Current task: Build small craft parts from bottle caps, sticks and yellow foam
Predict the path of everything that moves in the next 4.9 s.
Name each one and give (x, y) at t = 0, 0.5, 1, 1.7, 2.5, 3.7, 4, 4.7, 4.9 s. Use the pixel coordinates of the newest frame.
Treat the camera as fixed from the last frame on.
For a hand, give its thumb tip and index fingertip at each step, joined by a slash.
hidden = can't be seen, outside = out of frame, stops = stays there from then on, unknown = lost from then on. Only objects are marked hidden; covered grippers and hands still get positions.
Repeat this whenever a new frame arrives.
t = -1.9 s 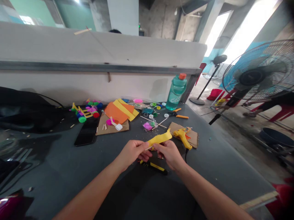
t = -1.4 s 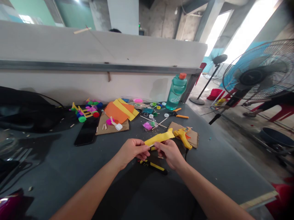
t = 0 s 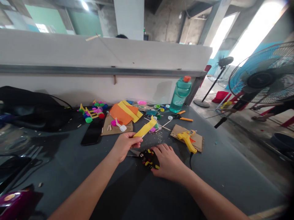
long yellow foam strip: (145, 129) (137, 120) (138, 120) (141, 123) (139, 124) (132, 129) (137, 134) (147, 123) (147, 123)
small yellow foam piece: hidden hidden hidden hidden hidden (135, 132) (136, 135) (140, 140) (143, 141)
black and yellow snips: (148, 158) (157, 150) (156, 152) (156, 152) (155, 152) (156, 152) (156, 152) (159, 143) (154, 148)
left hand: (143, 138)/(142, 138) (132, 131)/(131, 129) (132, 131)/(132, 130) (135, 134)/(134, 133) (135, 134)/(133, 133) (137, 137)/(135, 136) (137, 139)/(135, 138) (143, 143)/(142, 143) (146, 145)/(145, 146)
right hand: (153, 170)/(151, 150) (159, 152)/(155, 154) (158, 155)/(153, 155) (157, 155)/(152, 155) (157, 156)/(152, 155) (158, 156)/(153, 154) (158, 156)/(153, 154) (159, 148)/(162, 142) (156, 155)/(158, 140)

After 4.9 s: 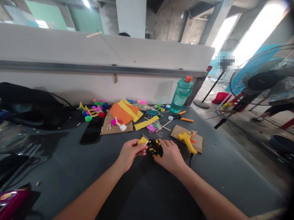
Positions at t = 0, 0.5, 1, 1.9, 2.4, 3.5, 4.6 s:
small yellow foam piece: (143, 141) (149, 147) stops
left hand: (147, 145)/(145, 146) (154, 151)/(151, 148) (153, 148)/(154, 152) (153, 150)/(152, 155) (153, 151)/(154, 155) (150, 150)/(151, 156) (153, 152)/(152, 155)
right hand: (156, 155)/(158, 140) (156, 150)/(154, 148) (157, 148)/(157, 150) (155, 149)/(153, 148) (157, 148)/(155, 150) (157, 146)/(156, 149) (156, 149)/(157, 151)

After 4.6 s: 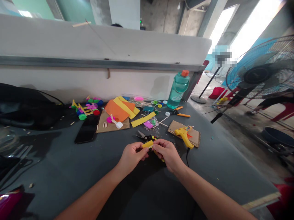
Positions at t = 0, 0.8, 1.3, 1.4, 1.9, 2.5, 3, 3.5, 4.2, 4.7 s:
right hand: (152, 146)/(153, 147) (152, 144)/(153, 149) (153, 144)/(152, 144) (153, 146)/(152, 142) (149, 151)/(150, 148) (150, 147)/(153, 148) stops

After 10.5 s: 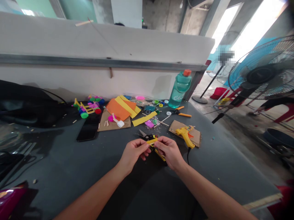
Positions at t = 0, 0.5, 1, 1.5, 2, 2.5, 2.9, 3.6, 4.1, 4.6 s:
small yellow foam piece: (152, 141) (151, 142) (150, 140) (150, 142) (150, 142) (141, 134) (136, 132) stops
yellow hot glue gun: (185, 134) (185, 134) (185, 134) (185, 134) (185, 134) (185, 134) (183, 133) (149, 145) stops
left hand: (150, 144)/(149, 148) (148, 144)/(150, 148) (149, 144)/(148, 148) (149, 145)/(147, 149) (149, 145)/(148, 150) (141, 138)/(140, 143) (137, 136)/(136, 141) stops
right hand: (154, 142)/(156, 144) (155, 143)/(156, 144) (155, 141)/(153, 141) (156, 141)/(154, 143) (155, 141)/(154, 143) (176, 130)/(179, 128) (180, 138)/(191, 134) (152, 148)/(151, 152) (151, 150)/(150, 154) (151, 151)/(150, 155)

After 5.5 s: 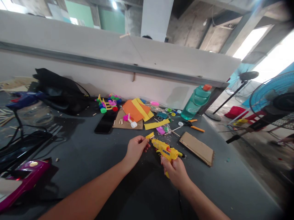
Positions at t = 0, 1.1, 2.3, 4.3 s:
yellow hot glue gun: (168, 152) (171, 149) (172, 149) (224, 140)
right hand: (162, 156)/(162, 164) (166, 153)/(166, 162) (167, 153)/(167, 162) (209, 139)/(208, 136)

